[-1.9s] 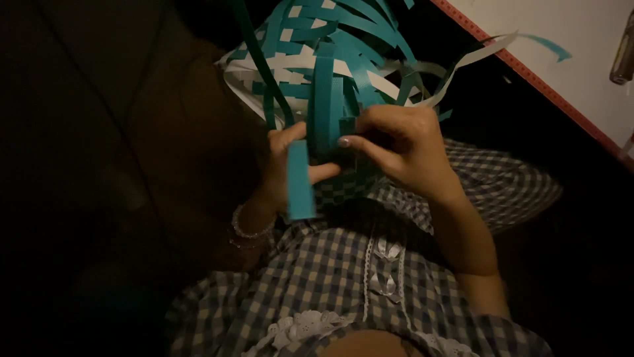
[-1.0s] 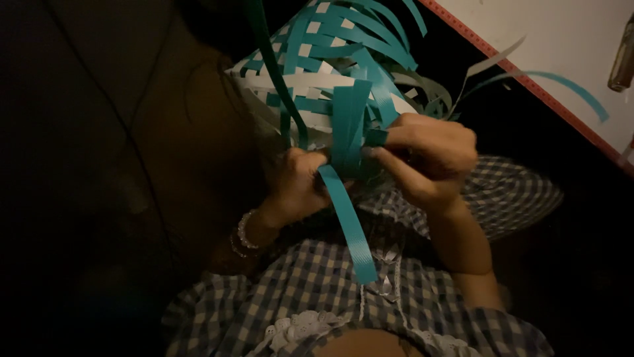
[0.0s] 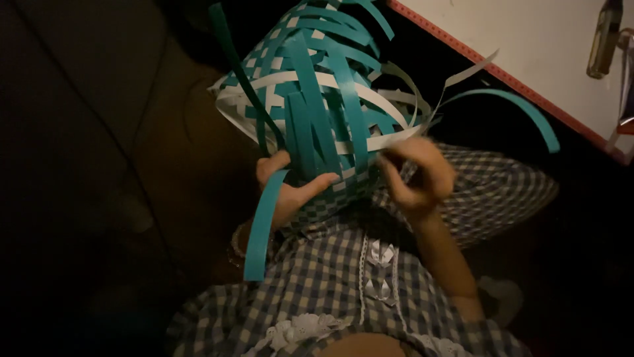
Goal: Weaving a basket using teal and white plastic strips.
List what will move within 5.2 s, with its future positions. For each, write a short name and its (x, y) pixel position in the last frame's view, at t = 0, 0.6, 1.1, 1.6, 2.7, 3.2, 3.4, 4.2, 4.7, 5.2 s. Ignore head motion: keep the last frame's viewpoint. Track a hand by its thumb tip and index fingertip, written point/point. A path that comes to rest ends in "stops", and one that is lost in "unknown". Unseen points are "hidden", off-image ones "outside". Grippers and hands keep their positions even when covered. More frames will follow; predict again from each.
teal and white woven basket: (312, 109) (316, 115) (314, 120) (309, 123) (326, 122) (337, 114) (334, 116) (343, 121) (348, 122) (345, 126)
left hand: (326, 182)/(304, 159) (342, 185)/(309, 150) (295, 161)/(275, 149) (304, 146)/(288, 136) (362, 154)/(373, 148) (371, 168)/(377, 162) (370, 172)/(366, 174) (366, 181)/(371, 172) (380, 181)/(376, 176) (382, 182)/(382, 169)
right hand: (376, 151)/(388, 162) (367, 143)/(373, 140) (376, 127)/(371, 132) (394, 127)/(384, 126) (390, 160)/(380, 137) (399, 154)/(389, 152) (393, 158)/(382, 155) (396, 166)/(392, 158) (418, 168)/(397, 160) (428, 169)/(403, 158)

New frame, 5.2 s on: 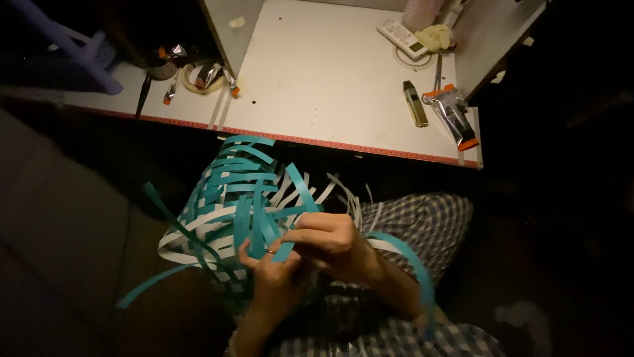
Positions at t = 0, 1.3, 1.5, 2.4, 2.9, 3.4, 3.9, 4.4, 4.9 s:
left hand: (310, 259)/(306, 249) (280, 224)/(270, 211) (266, 219)/(273, 213) (248, 209)/(246, 206) (262, 205)/(245, 208) (266, 209)/(253, 206) (261, 209)/(249, 201) (277, 210)/(258, 205) (277, 217)/(256, 214)
right hand: (299, 238)/(284, 237) (304, 238)/(304, 220) (309, 234)/(304, 218) (292, 247)/(301, 239) (309, 203)/(311, 187) (280, 212)/(282, 206) (280, 212)/(283, 209) (281, 210)/(289, 211) (303, 196)/(313, 197)

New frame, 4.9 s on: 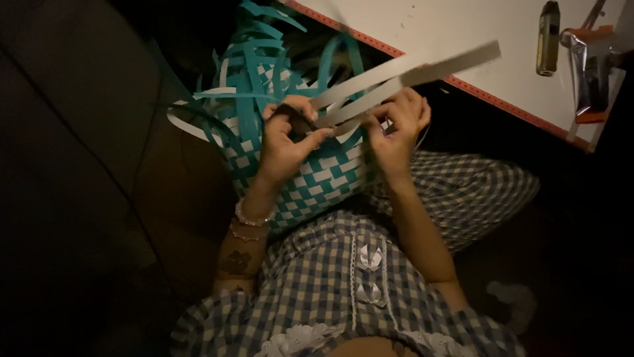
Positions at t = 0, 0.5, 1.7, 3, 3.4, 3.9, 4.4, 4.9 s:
teal and white woven basket: (297, 129) (295, 131) (289, 129) (296, 137) (292, 138) stops
left hand: (333, 130)/(311, 119) (339, 122)/(323, 122) (325, 112)/(326, 105) (315, 124)/(318, 98) (315, 126)/(303, 119) (314, 109)/(298, 115) (327, 119)/(325, 111) (329, 116)/(325, 118)
right hand: (364, 114)/(375, 118) (349, 128)/(355, 125) (356, 112)/(360, 125) (337, 143)/(330, 133) (336, 147)/(335, 137) (336, 149)/(329, 154) (331, 149)/(348, 99) (342, 142)/(351, 138)

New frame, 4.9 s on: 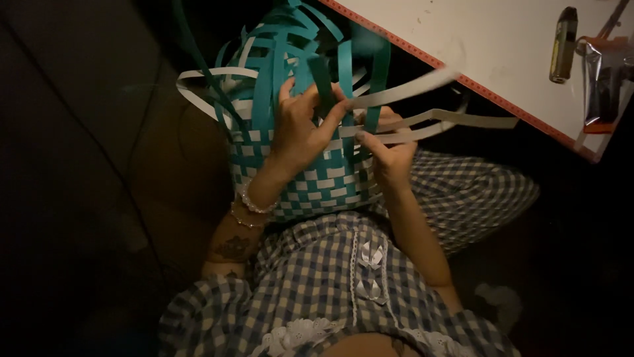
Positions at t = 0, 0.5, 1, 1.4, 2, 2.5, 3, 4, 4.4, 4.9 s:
left hand: (346, 103)/(341, 105) (345, 102)/(331, 106) (342, 97)/(324, 101) (361, 126)/(352, 98) (361, 104)/(340, 106) (342, 93)/(322, 95) (352, 109)/(332, 68) (345, 105)/(315, 92) (354, 123)/(337, 79) (357, 105)/(334, 90)
right hand: (356, 131)/(365, 128) (369, 120)/(378, 100) (355, 116)/(385, 66) (349, 122)/(391, 65) (377, 112)/(392, 83) (376, 108)/(384, 104) (373, 115)/(384, 105) (387, 145)/(387, 141) (364, 136)/(373, 114) (359, 157)/(358, 151)

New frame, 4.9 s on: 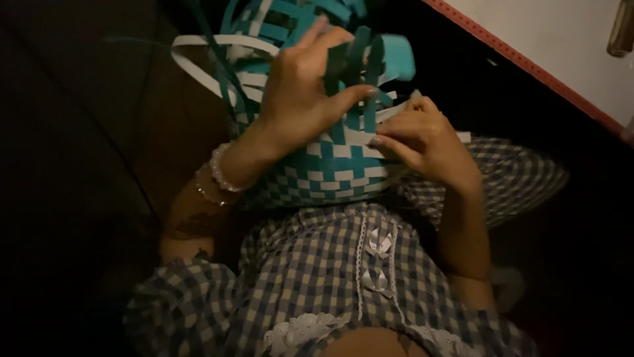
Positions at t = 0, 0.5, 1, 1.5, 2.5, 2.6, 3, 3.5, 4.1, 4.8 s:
teal and white woven basket: (317, 104) (300, 109) (310, 111) (312, 114) (303, 109) (309, 109) (302, 112) (309, 110) (312, 110) (313, 107)
left hand: (380, 83)/(354, 63) (355, 125)/(329, 85) (298, 145)/(273, 92) (317, 148)/(287, 108) (285, 107)/(286, 102) (285, 106)/(286, 90) (284, 116)/(299, 106) (294, 117)/(304, 104) (317, 109)/(298, 66) (321, 108)/(299, 105)
right hand: (376, 140)/(375, 133) (375, 122)/(391, 135) (397, 127)/(410, 145) (412, 110)/(412, 106) (346, 161)/(355, 140) (323, 138)/(328, 121) (312, 103)/(318, 70) (327, 93)/(334, 78) (340, 104)/(345, 99) (334, 109)/(337, 104)

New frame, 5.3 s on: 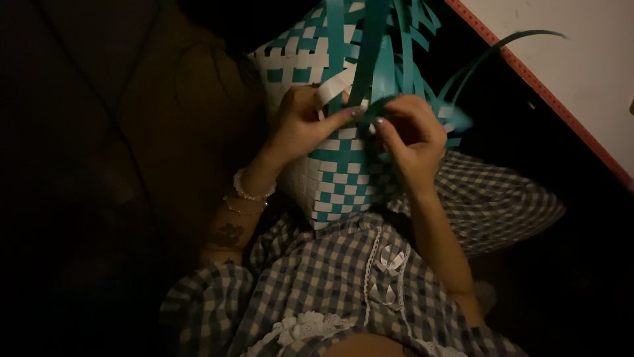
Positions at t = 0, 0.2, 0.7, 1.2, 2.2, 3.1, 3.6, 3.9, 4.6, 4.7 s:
left hand: (359, 105)/(335, 122) (344, 96)/(333, 122) (331, 95)/(337, 94) (346, 108)/(353, 108) (353, 109)/(349, 101) (354, 113)/(333, 100) (357, 113)/(347, 95) (360, 127)/(346, 104) (359, 118)/(350, 95) (353, 116)/(346, 96)
right hand: (375, 114)/(385, 102) (373, 114)/(373, 111) (371, 119)/(370, 119) (374, 104)/(376, 112) (364, 105)/(375, 108) (465, 108)/(490, 87) (382, 109)/(379, 104) (384, 103)/(407, 92) (377, 113)/(379, 115) (374, 113)/(379, 115)

